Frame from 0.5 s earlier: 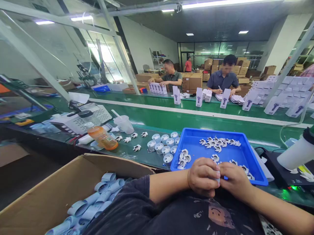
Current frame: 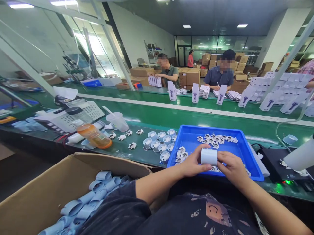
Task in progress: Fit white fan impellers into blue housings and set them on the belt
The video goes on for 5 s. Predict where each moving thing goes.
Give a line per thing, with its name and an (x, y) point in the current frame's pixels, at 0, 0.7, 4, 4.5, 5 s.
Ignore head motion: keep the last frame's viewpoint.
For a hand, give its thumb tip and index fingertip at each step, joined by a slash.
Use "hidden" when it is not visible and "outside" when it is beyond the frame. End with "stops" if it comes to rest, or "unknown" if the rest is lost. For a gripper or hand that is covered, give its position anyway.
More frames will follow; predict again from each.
light blue fan housing: (209, 157) (200, 156) (217, 126) stops
white applicator bottle: (300, 157) (300, 157) hidden hidden (265, 152)
left hand: (214, 170)/(210, 149) (200, 147)/(202, 161) unknown
right hand: (216, 159)/(210, 158) (202, 175)/(203, 160) unknown

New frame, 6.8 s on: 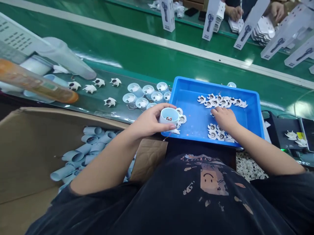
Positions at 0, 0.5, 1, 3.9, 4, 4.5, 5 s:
light blue fan housing: (169, 118) (182, 121) (182, 124) (207, 82) stops
light blue fan housing: hidden hidden hidden (224, 142) (229, 144) (228, 146) (170, 123)
white applicator bottle: (306, 141) (306, 141) (306, 141) (279, 107) (281, 111) (278, 115) hidden
white fan impeller: (213, 114) (207, 121) (204, 119) hidden hidden hidden hidden
left hand: (177, 128)/(176, 111) (187, 131)/(187, 113) (186, 134)/(187, 116) (235, 158)/(237, 136) (240, 157)/(240, 139) (233, 164)/(240, 134) (174, 130)/(176, 114)
right hand: (216, 116)/(212, 114) (210, 123)/(210, 119) (209, 120)/(206, 120) (283, 100)/(246, 111) outside/(257, 104) outside/(296, 91) (214, 113)/(214, 104)

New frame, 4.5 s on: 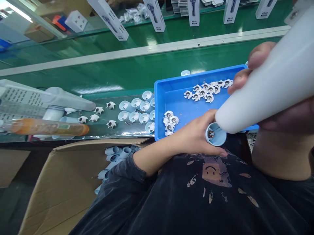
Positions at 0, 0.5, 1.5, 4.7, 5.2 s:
light blue fan housing: (216, 134) (154, 127) (146, 132) (202, 65) (202, 65)
white fan impeller: hidden (199, 123) (192, 106) hidden hidden
left hand: (224, 152)/(226, 118) (159, 133)/(160, 116) (156, 139)/(151, 120) unknown

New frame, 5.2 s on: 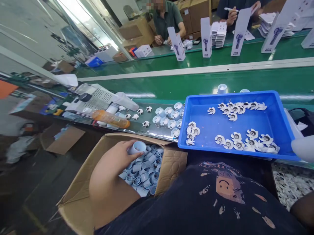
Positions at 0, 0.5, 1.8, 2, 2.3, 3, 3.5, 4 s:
light blue fan housing: (138, 148) (231, 153) (196, 125) (199, 120) (197, 113) (201, 109) (218, 131) (218, 138)
white applicator bottle: hidden (313, 116) outside outside outside outside outside hidden
white fan impeller: (211, 110) (211, 110) (211, 110) (211, 110) (212, 109) (212, 127) (209, 131) hidden
left hand: (145, 150)/(140, 145) (252, 171)/(250, 150) (203, 130)/(200, 117) (204, 123)/(200, 113) (198, 117)/(192, 106) (192, 112)/(194, 102) (214, 138)/(214, 124) (222, 142)/(221, 130)

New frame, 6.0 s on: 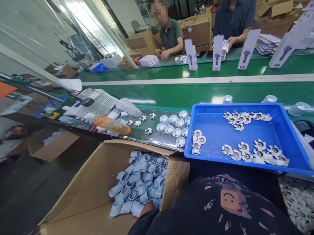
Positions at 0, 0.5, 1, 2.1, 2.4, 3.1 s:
light blue fan housing: hidden (138, 166) (225, 154) (204, 135) (201, 135) (200, 131)
white fan impeller: (227, 149) (227, 149) (227, 149) (227, 149) (227, 149) (225, 135)

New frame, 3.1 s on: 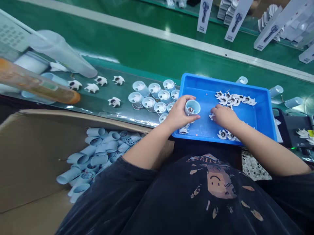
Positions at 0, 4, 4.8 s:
light blue fan housing: (192, 108) (240, 83) (240, 83)
light blue fan housing: hidden (251, 152) (198, 119)
left hand: (199, 116)/(194, 100) (264, 167)/(256, 148) (204, 126)/(202, 113)

